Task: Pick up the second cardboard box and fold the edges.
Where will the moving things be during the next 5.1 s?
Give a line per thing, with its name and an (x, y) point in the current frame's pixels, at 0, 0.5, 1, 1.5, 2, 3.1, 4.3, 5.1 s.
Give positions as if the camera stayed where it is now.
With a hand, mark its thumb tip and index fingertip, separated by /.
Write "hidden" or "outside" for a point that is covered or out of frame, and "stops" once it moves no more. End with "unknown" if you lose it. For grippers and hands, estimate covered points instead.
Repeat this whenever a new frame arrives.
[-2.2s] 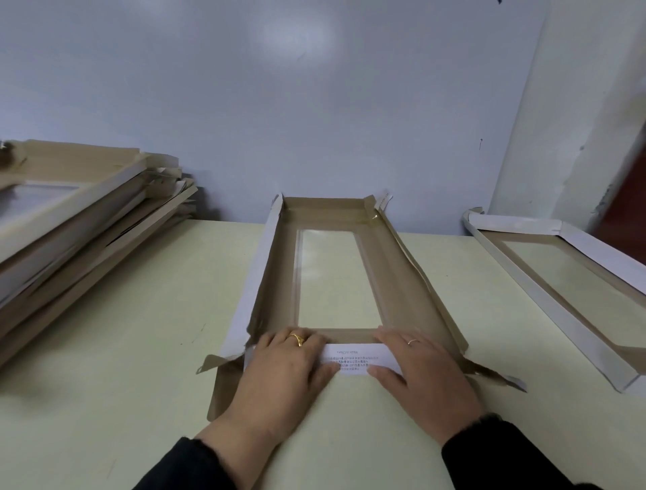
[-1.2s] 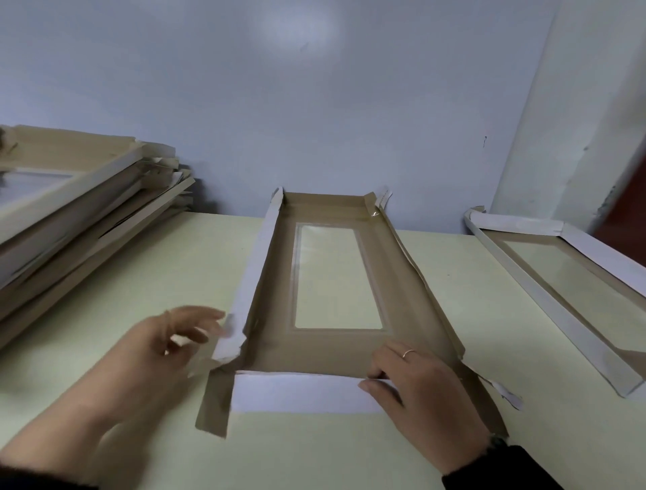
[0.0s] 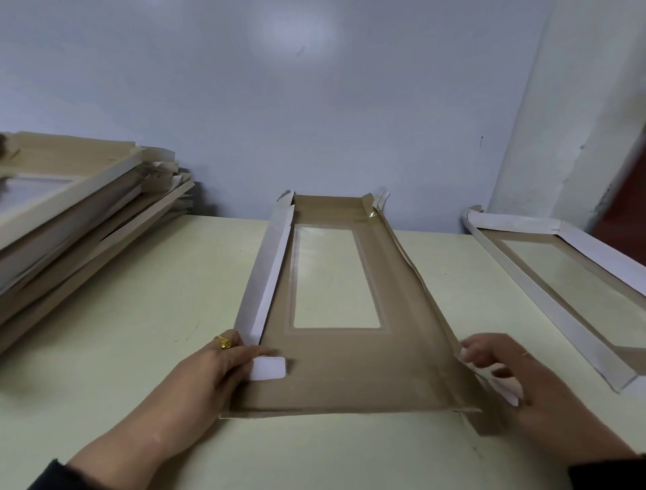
left hand: (254, 353)/(290, 353) (246, 352)/(284, 346) (238, 356)/(281, 353) (244, 359)/(255, 367) (205, 378)/(262, 355) (266, 350)/(282, 317) (353, 380)/(327, 398) (352, 379)/(334, 398)
right hand: (492, 383)/(456, 356) (494, 394)/(449, 354) (477, 367)/(463, 378) (458, 378)/(425, 371) (439, 406)/(427, 374) (420, 379)/(417, 364) (395, 404)/(385, 350) (401, 351)/(419, 365)

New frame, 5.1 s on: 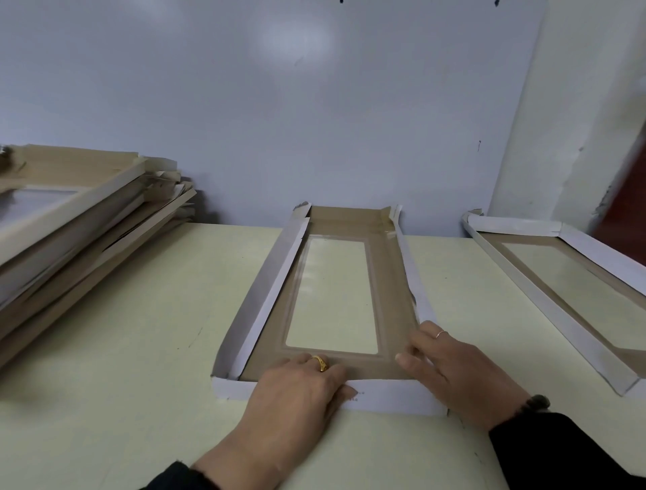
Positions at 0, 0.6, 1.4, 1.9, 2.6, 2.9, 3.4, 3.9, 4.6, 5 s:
white and brown windowed cardboard box: (334, 293) (334, 294) (337, 287) (339, 287) (323, 295) (334, 298) (332, 297) (307, 295) (334, 283) (341, 280)
left hand: (351, 385)/(333, 404) (357, 381)/(330, 397) (296, 369)/(260, 388) (289, 377)/(267, 378) (350, 439)/(333, 434) (256, 385)/(298, 366) (149, 357)/(179, 335) (283, 371)/(295, 379) (369, 412)/(353, 389) (305, 415)/(311, 347)
right hand: (400, 356)/(418, 370) (398, 405)/(439, 398) (410, 368)/(427, 368) (410, 378)/(439, 395) (347, 417)/(346, 413) (353, 338)/(341, 337) (465, 356)/(475, 367) (364, 401)/(377, 395) (386, 402)/(375, 392) (383, 433)/(364, 363)

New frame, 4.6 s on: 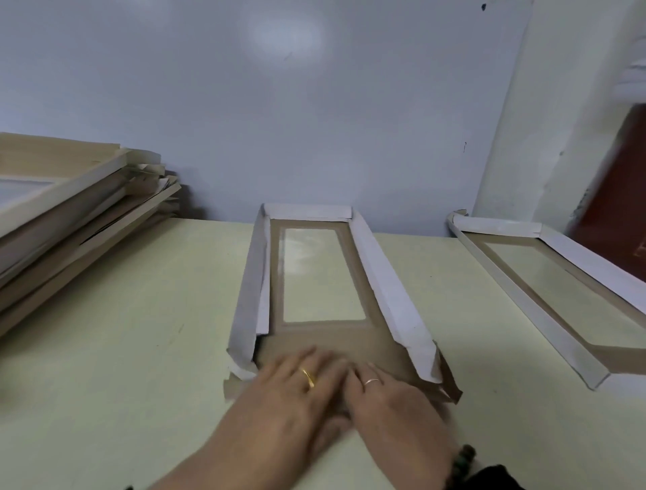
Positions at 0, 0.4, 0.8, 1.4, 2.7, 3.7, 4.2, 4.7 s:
left hand: (350, 407)/(336, 385) (287, 411)/(294, 343) (265, 373)/(278, 374) (278, 392)/(264, 409) (306, 345)/(298, 307) (303, 351)/(290, 357) (327, 366)/(329, 348) (206, 358)/(251, 348)
right hand: (368, 398)/(358, 388) (365, 429)/(348, 359) (393, 368)/(406, 397) (346, 376)/(334, 339) (380, 334)/(360, 328) (372, 366)/(386, 366) (344, 379)/(354, 355) (384, 399)/(381, 396)

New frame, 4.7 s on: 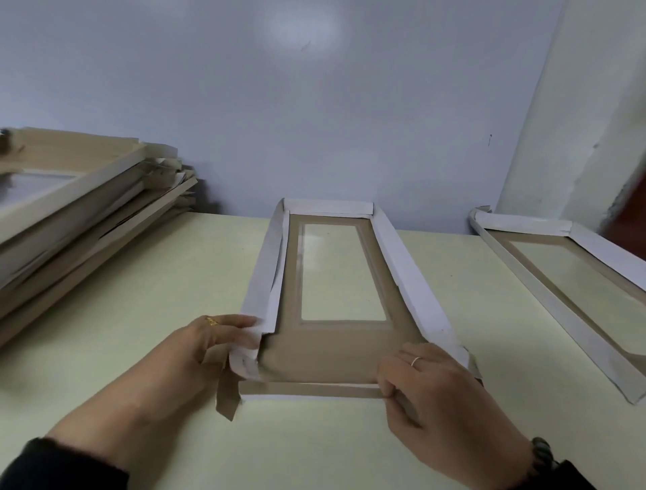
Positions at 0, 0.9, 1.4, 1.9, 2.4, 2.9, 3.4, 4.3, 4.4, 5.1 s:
white and brown windowed cardboard box: (339, 274) (338, 276) (337, 276) (335, 278) (335, 279) (337, 277) (336, 277) (348, 283) stops
left hand: (221, 354)/(266, 346) (254, 343)/(278, 361) (237, 342)/(273, 359) (235, 350)/(261, 357) (224, 377)/(267, 347) (255, 344)/(248, 365) (262, 339)/(262, 313) (303, 376)/(282, 386) (303, 385)/(279, 389) (299, 385)/(304, 330)
right hand: (404, 406)/(401, 403) (494, 368)/(438, 348) (455, 357)/(456, 371) (465, 379)/(432, 376) (454, 430)/(424, 367) (427, 358)/(450, 369) (424, 364)/(416, 345) (368, 382)/(396, 391) (376, 390)/(401, 392) (378, 381)/(403, 390)

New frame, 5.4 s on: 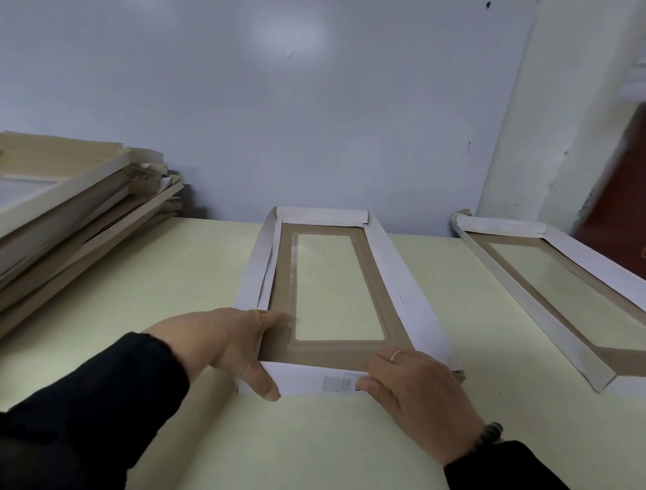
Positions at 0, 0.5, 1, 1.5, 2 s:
left hand: (277, 393)/(295, 315) (300, 385)/(257, 366) (290, 369)/(289, 366) (289, 363)/(285, 358) (284, 363)/(269, 375)
right hand: (361, 377)/(386, 388) (365, 380)/(390, 392) (421, 335)/(393, 330) (412, 329)/(440, 357) (413, 365)/(446, 384)

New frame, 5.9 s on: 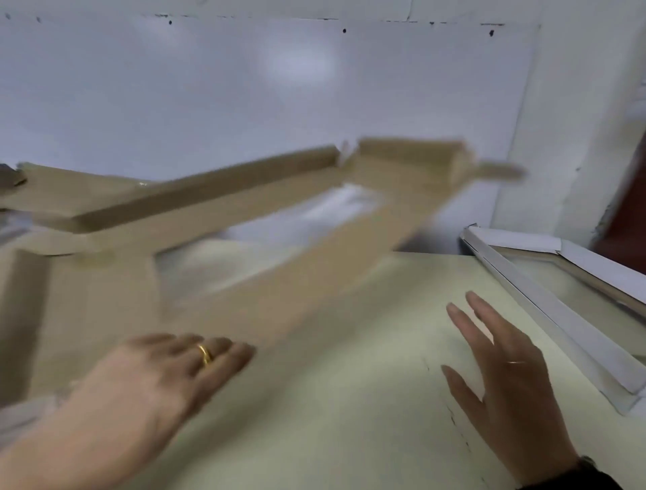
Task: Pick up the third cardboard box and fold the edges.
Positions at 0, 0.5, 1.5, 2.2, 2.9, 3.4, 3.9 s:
flat windowed cardboard box blank: hidden (333, 310) (330, 314) (330, 320) (331, 321) (332, 321) (331, 326)

